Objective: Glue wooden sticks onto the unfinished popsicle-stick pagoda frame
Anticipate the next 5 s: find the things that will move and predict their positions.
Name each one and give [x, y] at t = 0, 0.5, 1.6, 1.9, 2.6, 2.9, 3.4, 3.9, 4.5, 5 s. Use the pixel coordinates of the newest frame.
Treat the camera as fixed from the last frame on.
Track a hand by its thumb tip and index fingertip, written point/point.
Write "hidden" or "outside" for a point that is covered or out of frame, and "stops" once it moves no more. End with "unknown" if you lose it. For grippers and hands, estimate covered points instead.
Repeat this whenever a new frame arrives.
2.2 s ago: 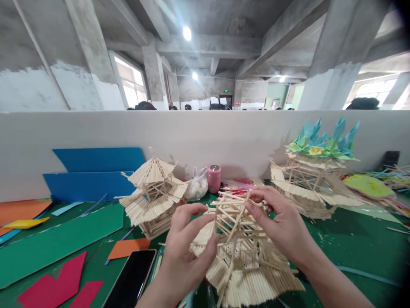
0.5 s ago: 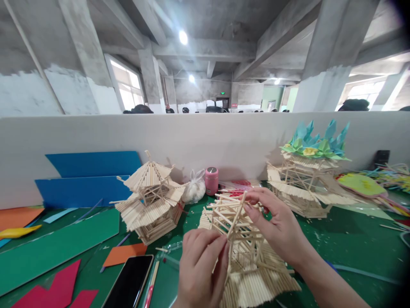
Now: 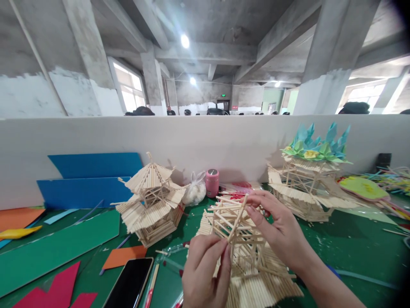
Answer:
left hand: [223, 253]/[232, 247] [225, 251]/[232, 247] [229, 253]/[230, 242] [228, 252]/[231, 242] [229, 253]/[230, 242] [229, 256]/[227, 242] [216, 242]/[222, 236] [238, 218]/[241, 225] [247, 214]/[244, 227] [245, 212]/[242, 229]

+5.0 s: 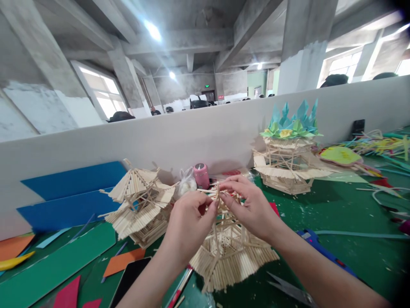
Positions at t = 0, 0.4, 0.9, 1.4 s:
right hand: [223, 196]/[216, 191] [225, 196]/[217, 191] [237, 193]/[230, 182] [296, 247]/[290, 236]

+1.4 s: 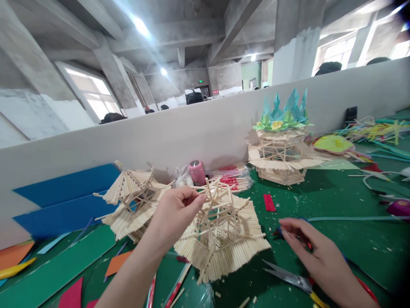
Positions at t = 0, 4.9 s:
left hand: [207, 195]/[202, 210] [199, 201]/[202, 212]

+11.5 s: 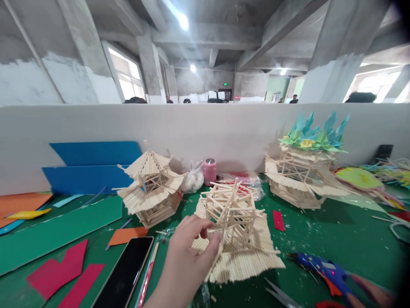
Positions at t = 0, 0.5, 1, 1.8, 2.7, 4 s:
left hand: [216, 232]/[215, 231] [215, 234]/[217, 223] stops

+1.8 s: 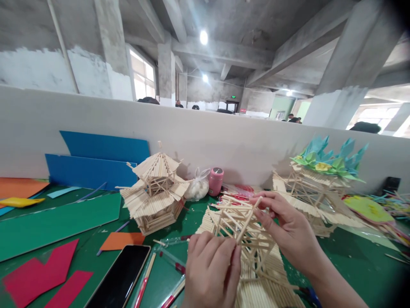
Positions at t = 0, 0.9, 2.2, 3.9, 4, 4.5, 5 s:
thin wooden stick: [249, 219] [248, 219] [246, 219] [238, 219] stops
left hand: [233, 250]/[241, 247] [235, 251]/[242, 247] [233, 250]/[240, 245] [239, 247]/[242, 247] [239, 247]/[242, 247] [239, 249]/[241, 245] [236, 250]/[239, 236]

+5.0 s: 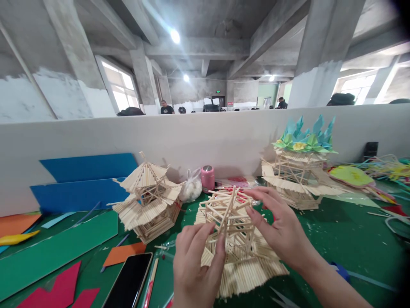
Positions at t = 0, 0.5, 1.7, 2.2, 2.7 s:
thin wooden stick: [227, 210] [230, 205] [236, 197] stops
left hand: [218, 239]/[217, 227] [226, 215]/[229, 209] [191, 238]/[191, 234] outside outside
right hand: [250, 209]/[244, 194] [242, 205]/[233, 194] unknown

